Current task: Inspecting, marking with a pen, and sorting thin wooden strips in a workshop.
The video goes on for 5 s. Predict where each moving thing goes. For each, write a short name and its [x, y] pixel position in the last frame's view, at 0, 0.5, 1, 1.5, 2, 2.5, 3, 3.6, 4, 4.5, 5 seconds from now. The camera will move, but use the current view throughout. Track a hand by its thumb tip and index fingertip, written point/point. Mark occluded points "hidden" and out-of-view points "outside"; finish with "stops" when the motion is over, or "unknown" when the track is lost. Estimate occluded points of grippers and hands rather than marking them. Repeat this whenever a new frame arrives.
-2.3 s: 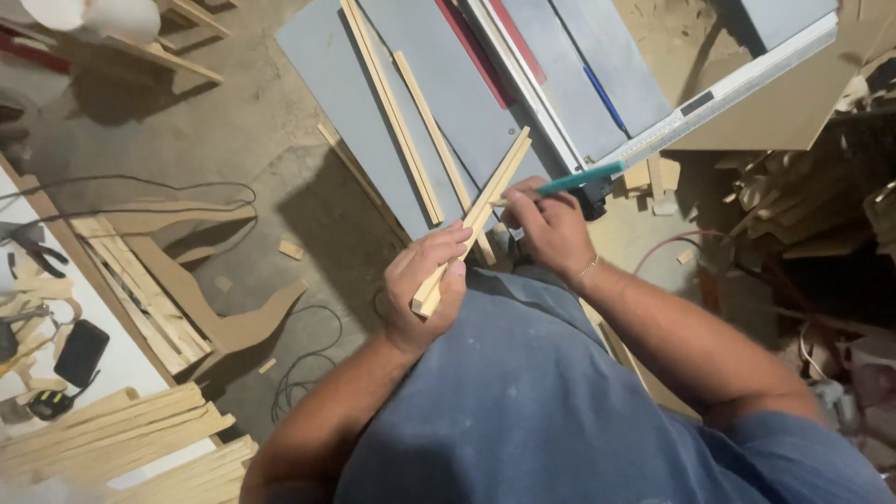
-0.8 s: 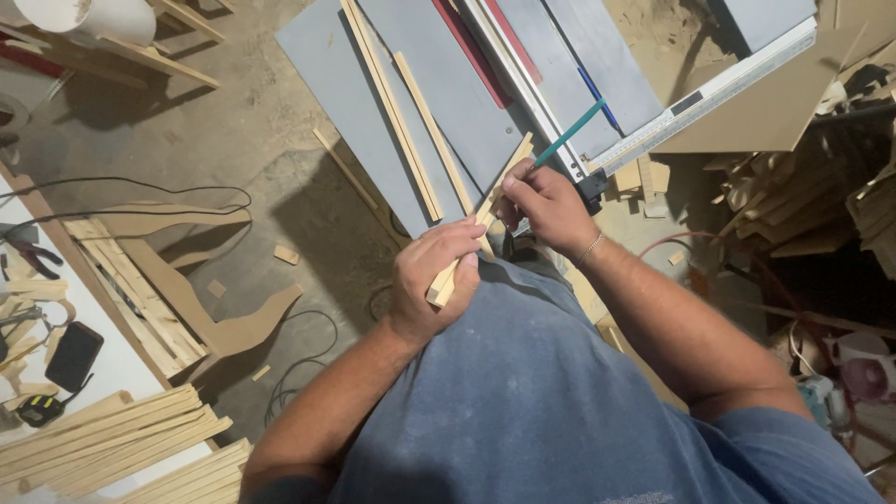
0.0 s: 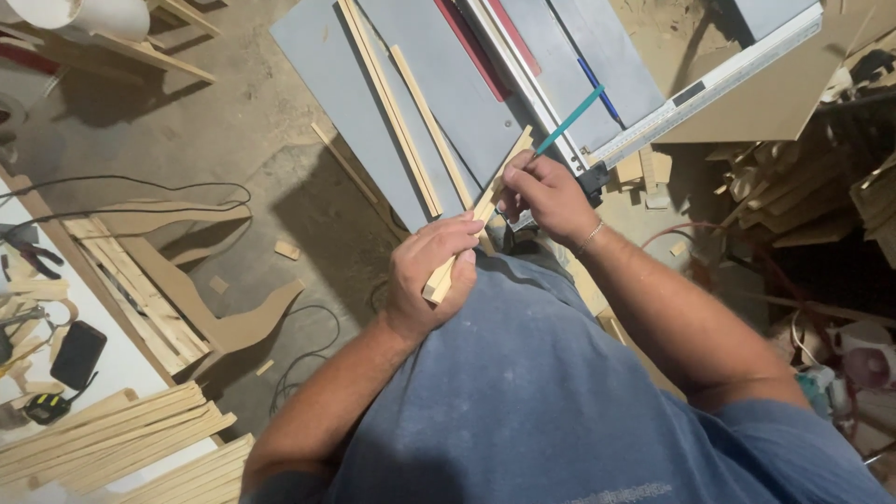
grooved wooden strip: [482, 211] [485, 215] [482, 215] [484, 216] [491, 217] [484, 215] [474, 225] [475, 221] [445, 217] [398, 212] [401, 202]
teal-handled knife: [552, 139] [538, 127] [559, 136] [599, 155] [574, 214] [575, 192] [554, 242] [552, 197] [586, 164] [610, 137] [606, 142]
left hand: [474, 251]/[481, 248] [477, 252]/[484, 249] [472, 250]/[480, 248] [470, 254]/[478, 249] [475, 255]/[485, 249] [479, 258]/[470, 216] [486, 282]/[446, 198] [486, 280]/[440, 195] [420, 242]/[414, 212] [307, 240]/[302, 231] [292, 217]/[294, 210]
right hand: [505, 172]/[502, 185] [503, 164]/[503, 183] [512, 166]/[512, 182] [550, 165]/[536, 176] [514, 220]/[500, 217] [519, 209]/[506, 211] [491, 244]/[478, 236] [504, 217]/[493, 210] [538, 168]/[528, 177] [586, 149]/[570, 130] [579, 153]/[553, 153]

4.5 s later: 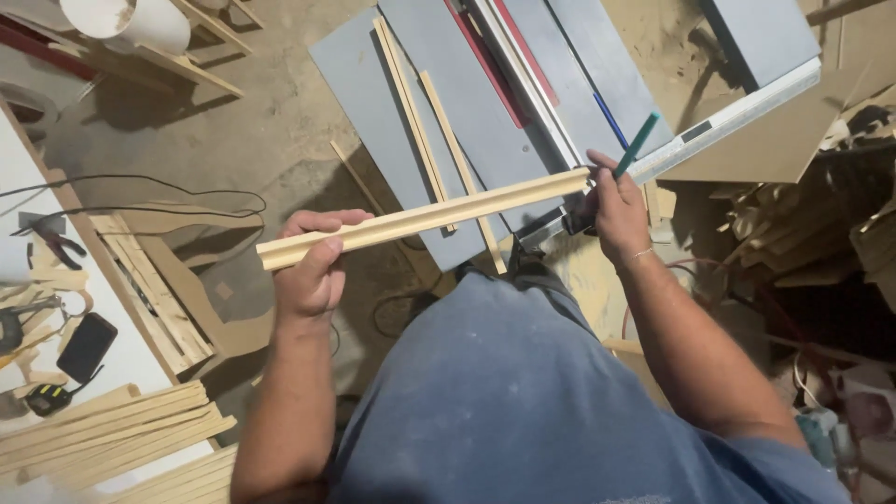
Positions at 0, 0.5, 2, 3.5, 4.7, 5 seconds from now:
grooved wooden strip: [424, 218] [426, 210] [418, 247] [485, 241] outside outside
teal-handled knife: [626, 162] [625, 166] [619, 180] [607, 174] [502, 165] [502, 165]
left hand: [340, 237]/[335, 228] [323, 217]/[325, 211] [426, 263]/[425, 234] [433, 291]/[430, 278] outside outside
right hand: [603, 173]/[588, 154] [596, 176]/[571, 174] [574, 201]/[565, 188] [570, 194]/[567, 172] [327, 363]/[320, 347] [224, 465]/[230, 452]

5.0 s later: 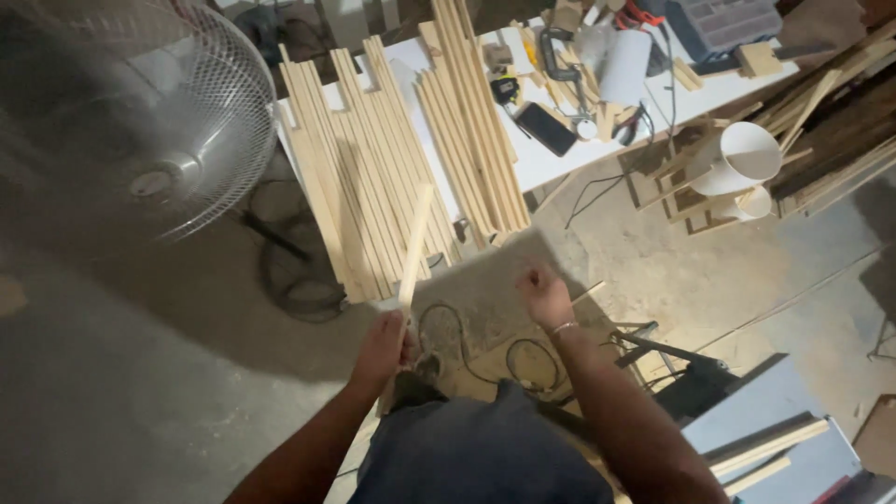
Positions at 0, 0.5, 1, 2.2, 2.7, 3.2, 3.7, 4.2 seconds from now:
grooved wooden strip: [406, 294] [374, 292] [372, 286] [693, 408] outside outside outside [666, 448]
thin wooden strip: hidden [458, 165] [454, 165] [665, 418] [683, 501] outside [682, 503] outside
left hand: [397, 312]/[411, 344] [365, 314]/[381, 333] [362, 306]/[380, 332] [628, 404]/[631, 373] outside/[640, 495] outside/[631, 487] [598, 482]/[571, 463] [629, 488]/[614, 469]
right hand: [521, 278]/[521, 277] [479, 241]/[477, 249] [480, 244]/[473, 249] [737, 490]/[742, 471] outside outside outside outside

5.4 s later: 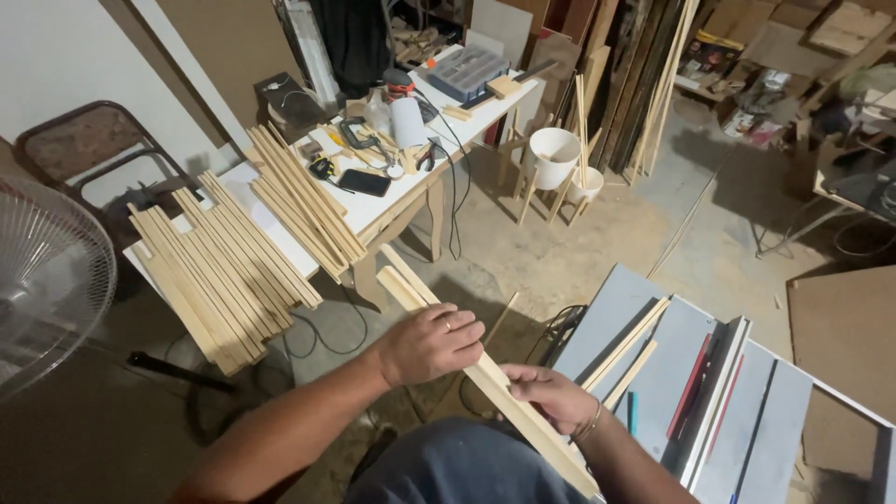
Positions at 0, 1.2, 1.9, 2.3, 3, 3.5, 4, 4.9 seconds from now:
grooved wooden strip: [487, 381] [481, 275] [470, 308] [466, 312] [457, 309] [454, 307] [455, 316] [479, 341]
thin wooden strip: [469, 343] [494, 257] [476, 277] [472, 281] [466, 284] [461, 292] [463, 312] [477, 359]
left hand: [479, 343]/[473, 346] [493, 301]/[486, 294] [467, 261]/[474, 269] [463, 262]/[469, 271] [459, 270]/[467, 282] [462, 279]/[461, 293] [463, 293]/[468, 306] [479, 320]/[483, 335]
right hand: [510, 395]/[484, 380] [491, 293]/[494, 254] [472, 258]/[472, 259] [467, 260]/[472, 257] [461, 270]/[462, 261] [460, 276]/[453, 269] [462, 349]/[463, 308] [469, 351]/[473, 323]

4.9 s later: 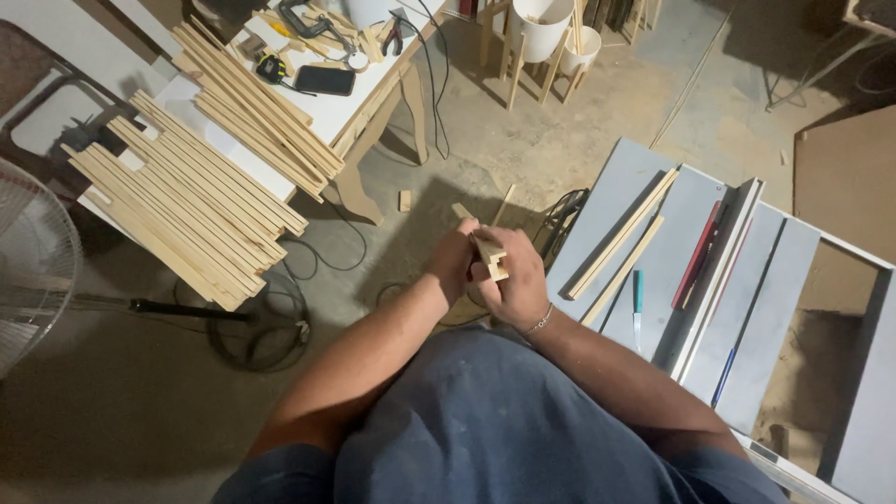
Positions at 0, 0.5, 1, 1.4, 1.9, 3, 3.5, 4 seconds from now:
grooved wooden strip: [484, 248] [484, 224] [486, 217] [496, 213] [479, 174] [439, 155] [454, 194] [456, 196]
thin wooden strip: [484, 266] [493, 232] [499, 214] [510, 209] [488, 174] [427, 159] [441, 201] [445, 205]
left hand: [481, 224]/[487, 239] [467, 198]/[492, 215] [469, 188]/[486, 202] [484, 186]/[513, 207] [460, 162]/[480, 154] [451, 174]/[451, 158] [386, 140]/[406, 127] [397, 149]/[406, 132]
right hand: [476, 263]/[476, 232] [487, 246]/[503, 239] [496, 250]/[505, 232] [498, 257]/[506, 241] [531, 304]/[520, 236] [536, 277]/[540, 255] [546, 290]/[554, 251] [548, 289]/[554, 251]

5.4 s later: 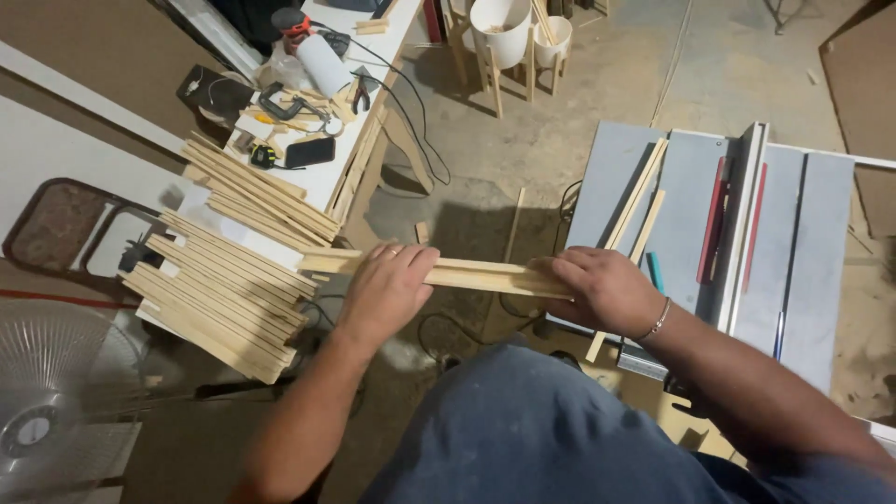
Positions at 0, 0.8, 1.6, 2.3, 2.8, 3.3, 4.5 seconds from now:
grooved wooden strip: [448, 269] [478, 308] [427, 298] [426, 305] [427, 304] [429, 305] [443, 330]
thin wooden strip: [448, 280] [487, 325] [438, 318] [434, 328] [434, 327] [437, 326] [439, 342]
left hand: [429, 284]/[438, 260] [485, 303]/[489, 280] [455, 312]/[445, 286] [451, 320]/[446, 292] [454, 321]/[449, 291] [452, 324]/[452, 291] [446, 338]/[458, 307]
right hand: [541, 299]/[540, 270] [481, 352]/[469, 313] [413, 328]/[421, 299] [412, 332]/[416, 309] [409, 332]/[412, 310] [409, 334]/[415, 310] [425, 347]/[436, 320]

